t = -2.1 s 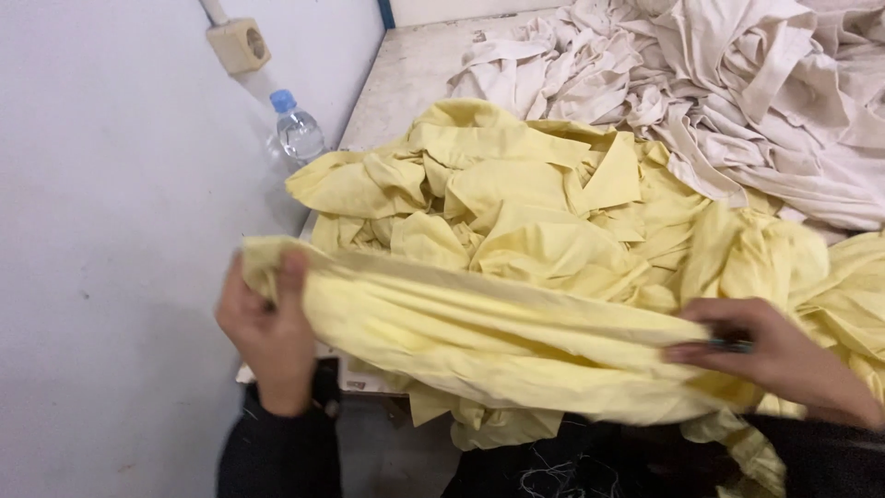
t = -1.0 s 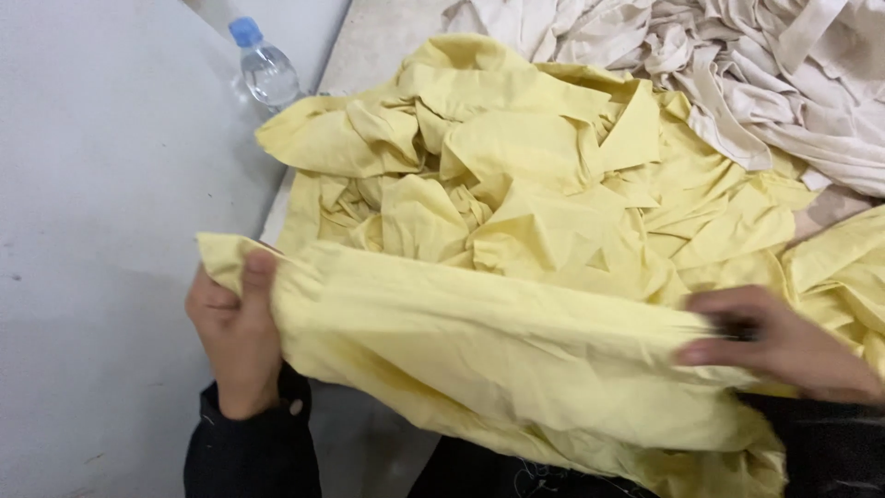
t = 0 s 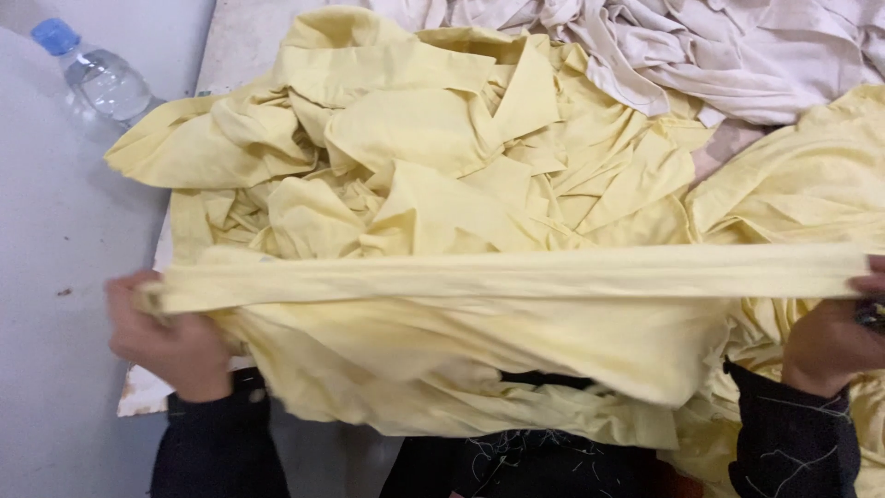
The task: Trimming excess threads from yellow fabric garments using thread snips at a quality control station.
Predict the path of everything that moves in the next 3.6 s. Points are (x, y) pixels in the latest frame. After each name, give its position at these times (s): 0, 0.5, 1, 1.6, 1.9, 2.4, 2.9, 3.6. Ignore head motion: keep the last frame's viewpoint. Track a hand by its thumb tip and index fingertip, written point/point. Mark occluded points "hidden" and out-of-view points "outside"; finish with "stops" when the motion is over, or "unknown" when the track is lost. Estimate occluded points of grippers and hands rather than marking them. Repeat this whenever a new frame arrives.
yellow shirt with label: (484, 332) (474, 309) (468, 317) (460, 333) (463, 315) (462, 328) stops
black and teal thread snips: (718, 350) (632, 411) (703, 358) (670, 335) (588, 371) (690, 335) (553, 380) hidden
left hand: (188, 286)/(177, 282) (592, 383)/(566, 338) (478, 337)/(485, 344) (388, 351)/(329, 316) (519, 395)/(515, 378) (504, 384)/(506, 385) (502, 386)/(507, 395) (517, 420)/(516, 423)

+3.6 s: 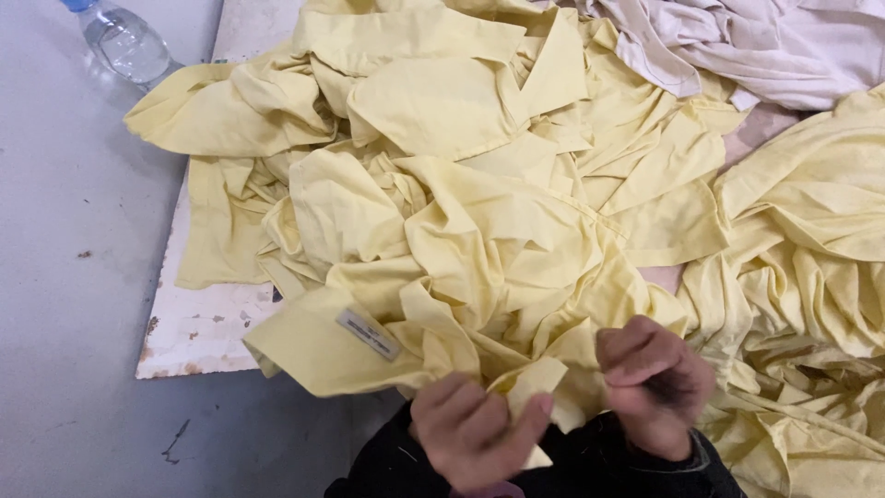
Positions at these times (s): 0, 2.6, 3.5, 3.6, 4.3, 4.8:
yellow shirt with label: (491, 304) (450, 221) (473, 309) (477, 302) (503, 275) (463, 283)
black and teal thread snips: hidden (839, 63) (671, 238) (659, 251) (519, 388) (591, 382)
left hand: (542, 399)/(542, 403) (232, 114)/(194, 88) (376, 361)/(350, 299) (425, 359)/(393, 275) (366, 208)/(400, 208) (322, 153)/(332, 172)
right hand: (608, 380)/(607, 375) (798, 17)/outside (686, 250)/(667, 209) (610, 268)/(604, 205) (509, 383)/(499, 362) (531, 379)/(528, 349)

